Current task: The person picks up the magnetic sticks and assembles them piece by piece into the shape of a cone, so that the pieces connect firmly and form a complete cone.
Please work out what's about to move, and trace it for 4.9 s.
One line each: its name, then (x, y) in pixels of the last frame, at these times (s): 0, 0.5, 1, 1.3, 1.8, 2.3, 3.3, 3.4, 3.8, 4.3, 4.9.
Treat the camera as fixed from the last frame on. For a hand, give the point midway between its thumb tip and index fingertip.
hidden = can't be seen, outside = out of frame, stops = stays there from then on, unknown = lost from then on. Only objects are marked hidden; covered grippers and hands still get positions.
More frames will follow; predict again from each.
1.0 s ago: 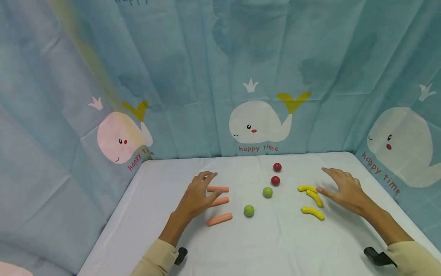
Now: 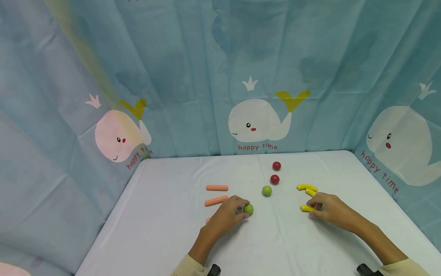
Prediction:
green magnetic ball: (249, 209) (248, 210) (250, 212) (251, 213) (256, 216) (262, 218) (264, 215) (266, 214) (269, 213) (272, 214) (275, 218)
curved yellow magnetic stick: (311, 209) (311, 210) (307, 209) (300, 210) (287, 216) (279, 219) (278, 227) (277, 228) (277, 228) (276, 231) (267, 229)
left hand: (245, 212) (245, 212) (247, 216) (249, 217) (254, 219) (259, 221) (260, 215) (260, 214) (263, 218) (266, 234) (263, 234)
right hand: (306, 214) (306, 214) (303, 214) (295, 215) (282, 220) (274, 224) (272, 222) (271, 220) (268, 217) (269, 217) (276, 213)

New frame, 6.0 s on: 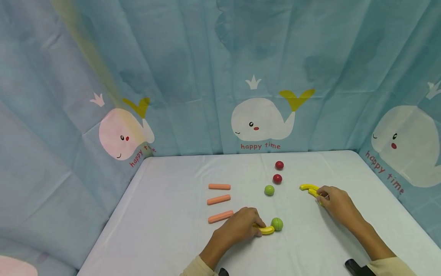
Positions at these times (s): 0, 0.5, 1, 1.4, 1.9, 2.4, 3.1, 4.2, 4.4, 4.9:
green magnetic ball: (277, 224) (277, 224) (277, 224) (277, 224) (277, 224) (277, 224) (277, 224) (280, 225) (282, 226) (287, 220)
curved yellow magnetic stick: (265, 231) (265, 231) (265, 231) (265, 231) (266, 231) (267, 232) (268, 233) (271, 234) (272, 235) (285, 237)
curved yellow magnetic stick: (317, 195) (317, 199) (315, 201) (310, 203) (300, 206) (290, 210) (286, 211) (284, 210) (284, 210) (281, 206)
left hand: (261, 235) (261, 236) (262, 236) (262, 237) (262, 237) (263, 237) (265, 238) (267, 240) (269, 240) (262, 216)
right hand: (316, 199) (317, 201) (315, 202) (308, 202) (296, 205) (286, 209) (282, 210) (276, 214) (276, 215) (282, 216)

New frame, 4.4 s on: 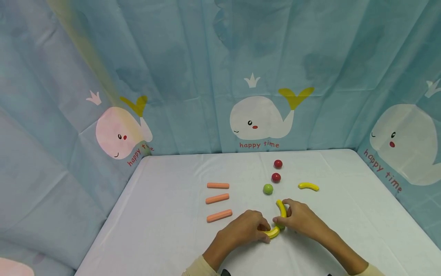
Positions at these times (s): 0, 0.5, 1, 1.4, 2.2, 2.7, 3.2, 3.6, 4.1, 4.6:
green magnetic ball: (280, 225) (286, 219) (290, 219) (292, 219) (292, 218) (291, 218) (291, 219) (289, 220) stops
curved yellow magnetic stick: (271, 234) (284, 236) (291, 237) (293, 237) (292, 236) (290, 235) (289, 236) (287, 237) (285, 237) (283, 238)
green magnetic ball: (268, 189) (268, 189) (268, 189) (268, 189) (266, 192) (265, 197) (268, 199) stops
left hand: (267, 239) (260, 215) (262, 190) (266, 188) (265, 192) (265, 198) (268, 200) stops
right hand: (275, 214) (280, 215) (284, 215) (286, 215) (285, 216) (285, 215) (285, 215) (283, 216) (281, 219) (282, 215)

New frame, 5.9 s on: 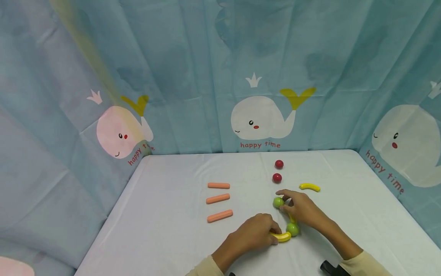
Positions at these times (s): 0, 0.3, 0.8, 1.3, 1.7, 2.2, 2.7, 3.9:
green magnetic ball: (293, 229) (287, 233) (273, 233) stops
curved yellow magnetic stick: (280, 238) (273, 236) (259, 230) (259, 231) hidden hidden hidden hidden
curved yellow magnetic stick: (291, 217) (293, 220) (287, 229) stops
green magnetic ball: (278, 203) (285, 205) (290, 213) stops
curved yellow magnetic stick: (310, 186) (310, 186) (310, 186) (310, 186) (308, 186) (309, 186) (309, 190) (293, 197)
left hand: (277, 242) (269, 241) (255, 234) (268, 236) (273, 238) stops
right hand: (276, 205) (281, 209) (283, 216) (286, 210) (301, 191) (306, 190) (308, 192) (290, 198)

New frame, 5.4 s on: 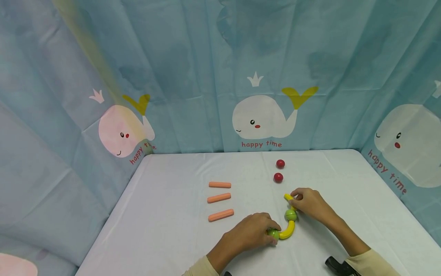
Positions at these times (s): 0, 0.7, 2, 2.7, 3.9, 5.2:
green magnetic ball: (274, 235) (272, 233) (266, 223) stops
curved yellow magnetic stick: (289, 232) (290, 233) (280, 233) stops
green magnetic ball: (291, 215) (295, 219) (294, 224) (294, 228) stops
curved yellow magnetic stick: (291, 201) (286, 204) (291, 208) stops
red magnetic ball: (278, 178) (278, 178) (278, 178) (278, 178) (276, 181) (279, 200)
left hand: (276, 241) (276, 237) (269, 231) (269, 188) (276, 181) (278, 201)
right hand: (288, 202) (284, 206) (287, 226) (287, 231) (286, 232) (286, 222)

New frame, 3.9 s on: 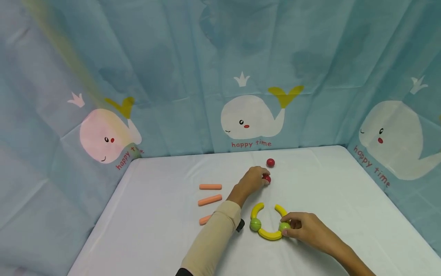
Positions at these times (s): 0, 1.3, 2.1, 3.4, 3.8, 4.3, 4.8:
green magnetic ball: (255, 225) (255, 225) (255, 225) (255, 225) (255, 215) (253, 213) (252, 210)
curved yellow magnetic stick: (256, 210) (256, 210) (255, 214) (255, 214) (262, 202) stops
curved yellow magnetic stick: (270, 236) (270, 236) (271, 236) (271, 236) (269, 231) (263, 228) (259, 226)
red magnetic ball: (267, 180) (270, 200) (269, 203) (268, 203) (271, 200) stops
left hand: (266, 181) (269, 201) (268, 204) (265, 205) (261, 220) (254, 219) (237, 214)
right hand: (278, 231) (277, 222) (278, 221) (278, 231) (278, 231) (282, 220) (277, 229)

